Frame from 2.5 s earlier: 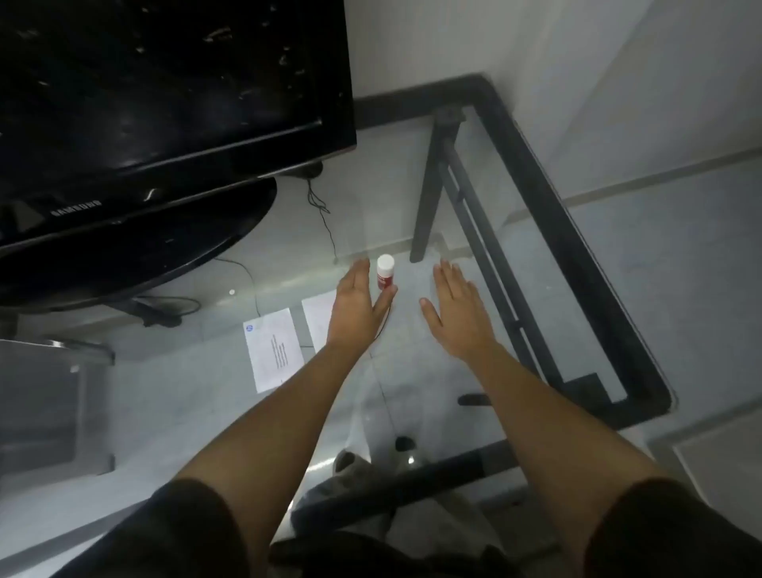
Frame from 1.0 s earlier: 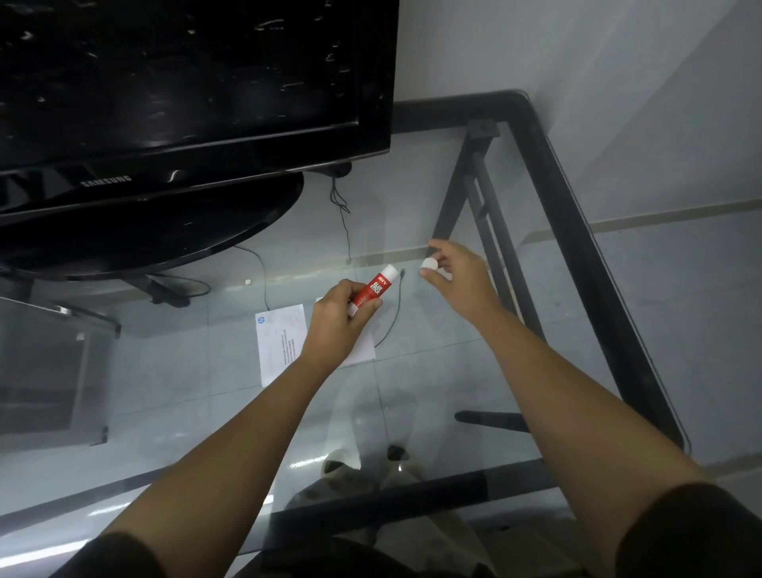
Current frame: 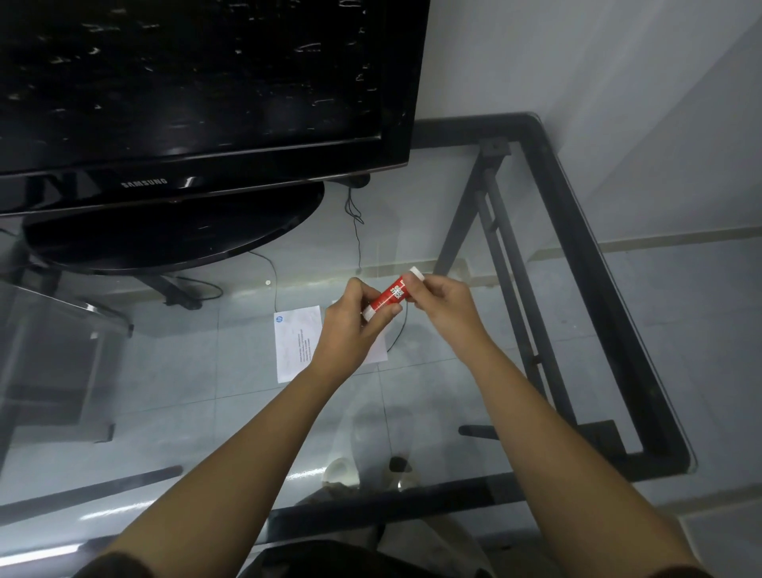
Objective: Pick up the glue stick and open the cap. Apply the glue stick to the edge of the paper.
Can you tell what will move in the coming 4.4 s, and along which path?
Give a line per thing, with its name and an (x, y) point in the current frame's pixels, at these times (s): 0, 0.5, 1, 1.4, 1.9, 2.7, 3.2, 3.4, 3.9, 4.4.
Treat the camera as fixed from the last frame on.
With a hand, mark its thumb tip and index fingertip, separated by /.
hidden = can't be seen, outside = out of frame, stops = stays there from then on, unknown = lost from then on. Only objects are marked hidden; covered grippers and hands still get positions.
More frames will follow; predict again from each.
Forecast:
red glue stick: (391, 296) (388, 290) (388, 277) (384, 277) (385, 274) (377, 275) (366, 273) (363, 273) (324, 271) (315, 285)
left hand: (397, 305)/(377, 297) (357, 286)/(367, 298) (375, 293)/(366, 288) (372, 299)/(361, 284) (372, 298)/(359, 281) (361, 298)/(354, 288) (347, 296)/(340, 285) (347, 302)/(332, 291) (316, 290)/(311, 276) (303, 302)/(302, 291)
right hand: (405, 271)/(398, 282) (403, 266)/(392, 277) (404, 255)/(396, 264) (399, 253)/(393, 261) (399, 248)/(393, 263) (391, 252)/(385, 262) (378, 251)/(374, 261) (372, 252)/(370, 259) (350, 294)/(364, 262) (371, 355)/(374, 316)

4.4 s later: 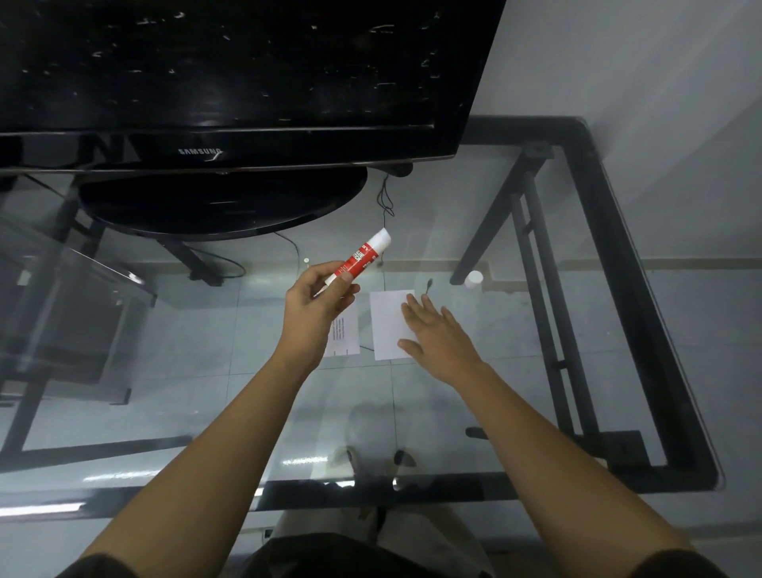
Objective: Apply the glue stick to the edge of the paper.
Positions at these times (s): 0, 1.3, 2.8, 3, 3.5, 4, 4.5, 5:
red glue stick: (358, 261) (373, 319) (389, 312) (385, 306) (397, 324) (399, 341) (401, 293) (409, 329)
left hand: (346, 276)/(346, 265) (386, 334)/(382, 325) (401, 326)/(393, 317) (399, 322)/(393, 314) (409, 340)/(400, 331) (415, 356)/(410, 347) (414, 307)/(406, 298) (423, 339)/(416, 330)
right hand: (401, 338)/(406, 300) (398, 372)/(412, 323) (412, 375)/(416, 321) (411, 375)/(417, 319) (410, 374)/(417, 319) (410, 374)/(427, 312) (410, 376)/(432, 311) (410, 374)/(435, 310)

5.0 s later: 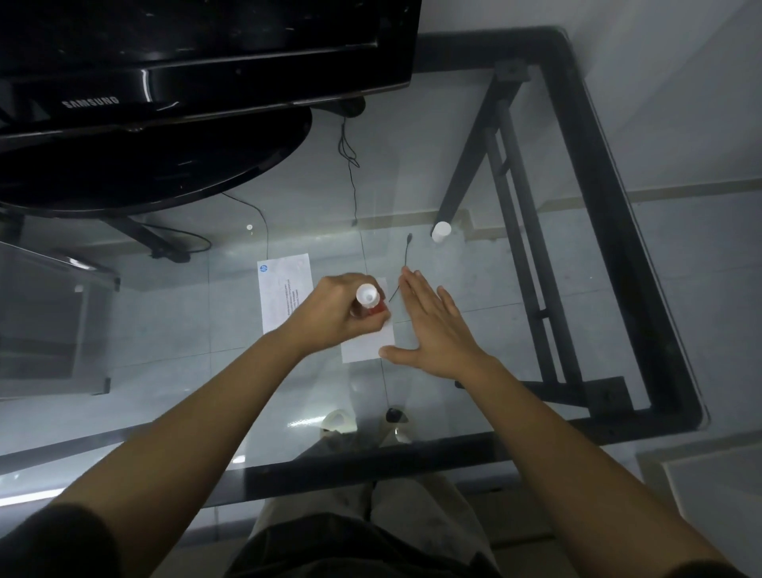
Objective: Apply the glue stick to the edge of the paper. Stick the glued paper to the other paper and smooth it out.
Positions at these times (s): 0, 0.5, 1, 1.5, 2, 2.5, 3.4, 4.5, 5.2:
red glue stick: (369, 300) (332, 217) (380, 210) (391, 213) stops
blank white paper: (367, 334) (367, 334) (367, 334) (367, 334) (363, 322) (354, 305) (390, 265) (317, 304) (325, 295)
printed paper with blue logo: (285, 291) (285, 291) (285, 291) (285, 291) (285, 291) (285, 291) (331, 298) hidden hidden
left hand: (387, 310)/(379, 300) (332, 215)/(333, 217) (388, 230)/(379, 209) (390, 235)/(377, 190) (353, 307)/(340, 288) (341, 288)/(327, 252) (329, 315)/(322, 296) (291, 250)/(303, 283) (307, 287)/(305, 272)
right hand: (378, 348)/(401, 274) (377, 348)/(396, 275) (378, 347)/(390, 279) (374, 346)/(388, 279) (375, 348)/(388, 278) (372, 318)/(372, 292) (401, 286)/(403, 271) (338, 276)/(357, 259) (348, 283)/(346, 261)

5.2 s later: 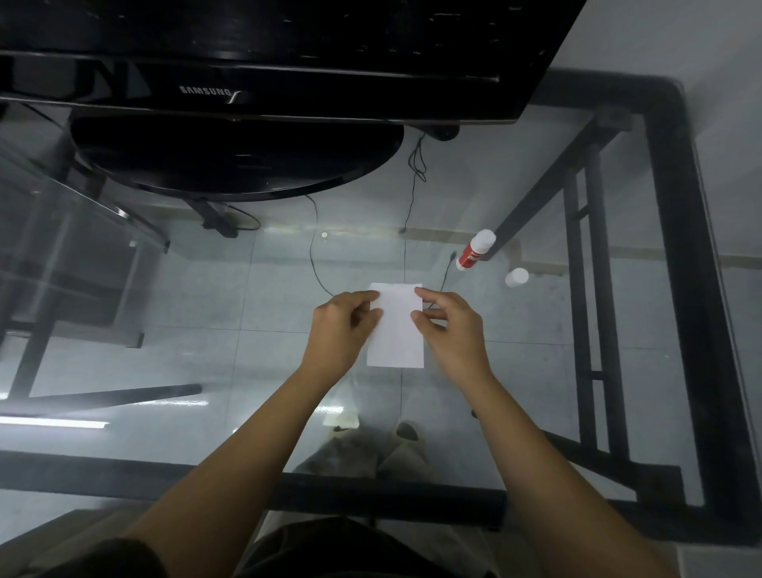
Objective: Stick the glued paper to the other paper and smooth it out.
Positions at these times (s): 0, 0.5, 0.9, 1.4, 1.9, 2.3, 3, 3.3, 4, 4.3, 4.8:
left hand: (373, 307)/(372, 291) (374, 304)/(374, 287) (374, 305)/(375, 288) (373, 314)/(372, 294) (375, 359)/(375, 340) (388, 359)/(382, 302) (376, 339)/(374, 298) stops
right hand: (414, 312)/(415, 289) (414, 309)/(417, 287) (413, 309)/(420, 287) (399, 332)/(406, 285) (396, 336)/(406, 286) (396, 335)/(406, 285) (400, 333)/(411, 284) (393, 383)/(392, 333) (412, 355)/(415, 306) (423, 331)/(430, 284) (408, 350)/(422, 293)

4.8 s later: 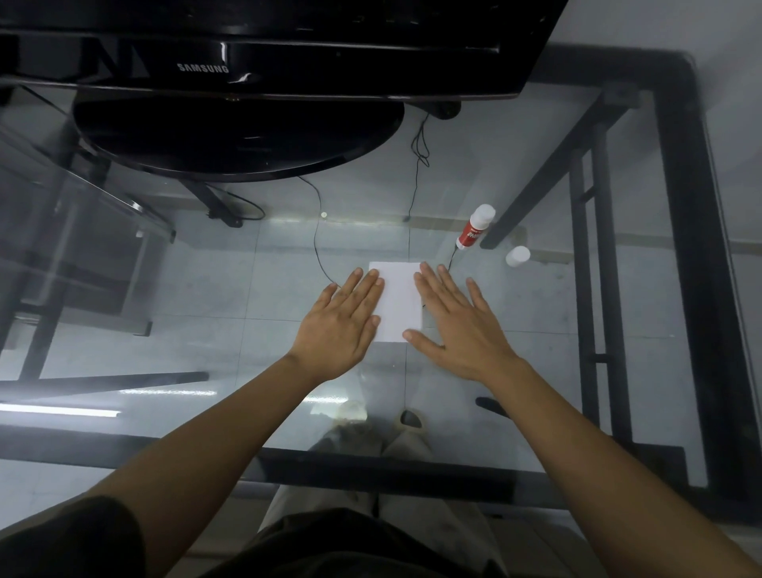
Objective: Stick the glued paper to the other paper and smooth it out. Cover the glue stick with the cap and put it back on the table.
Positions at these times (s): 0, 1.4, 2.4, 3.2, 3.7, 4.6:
red glue stick: (474, 228) (474, 228) (474, 228) (460, 237) (471, 245) (461, 231)
left hand: (375, 315)/(375, 278) (373, 292)/(376, 260) (472, 251)/(454, 216) (449, 241)/(436, 251) (458, 265)/(441, 256) (438, 233)/(439, 253)
right hand: (406, 325)/(420, 270) (403, 330)/(417, 273) (465, 322)/(496, 285) (479, 236)/(464, 238) (489, 231)/(474, 238) (483, 221)/(466, 225)

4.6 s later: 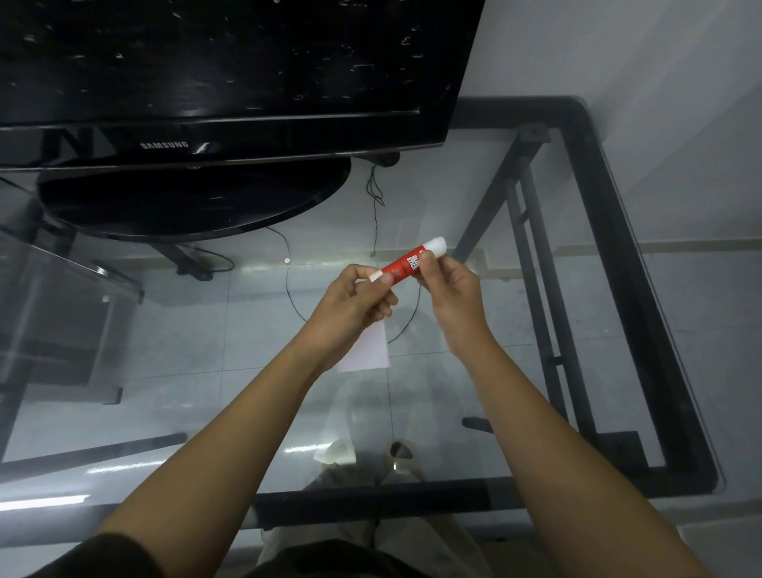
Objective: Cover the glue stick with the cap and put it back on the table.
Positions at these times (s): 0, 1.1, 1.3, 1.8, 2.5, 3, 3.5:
red glue stick: (406, 263) (398, 248) (387, 248) (384, 244) (394, 242) (399, 250) (425, 285)
white glue stick cap: hidden hidden hidden (456, 244) (429, 228) (431, 235) (430, 272)
left hand: (384, 267)/(389, 284) (387, 265)/(373, 252) (373, 270)/(361, 261) (370, 266)/(360, 255) (377, 258)/(370, 241) (369, 269)/(363, 243) (325, 372)/(302, 337)
right hand: (420, 253)/(408, 258) (411, 235)/(400, 241) (415, 254)/(423, 237) (446, 248)/(455, 231) (422, 239)/(422, 211) (401, 247)/(405, 238) (413, 284)/(424, 274)

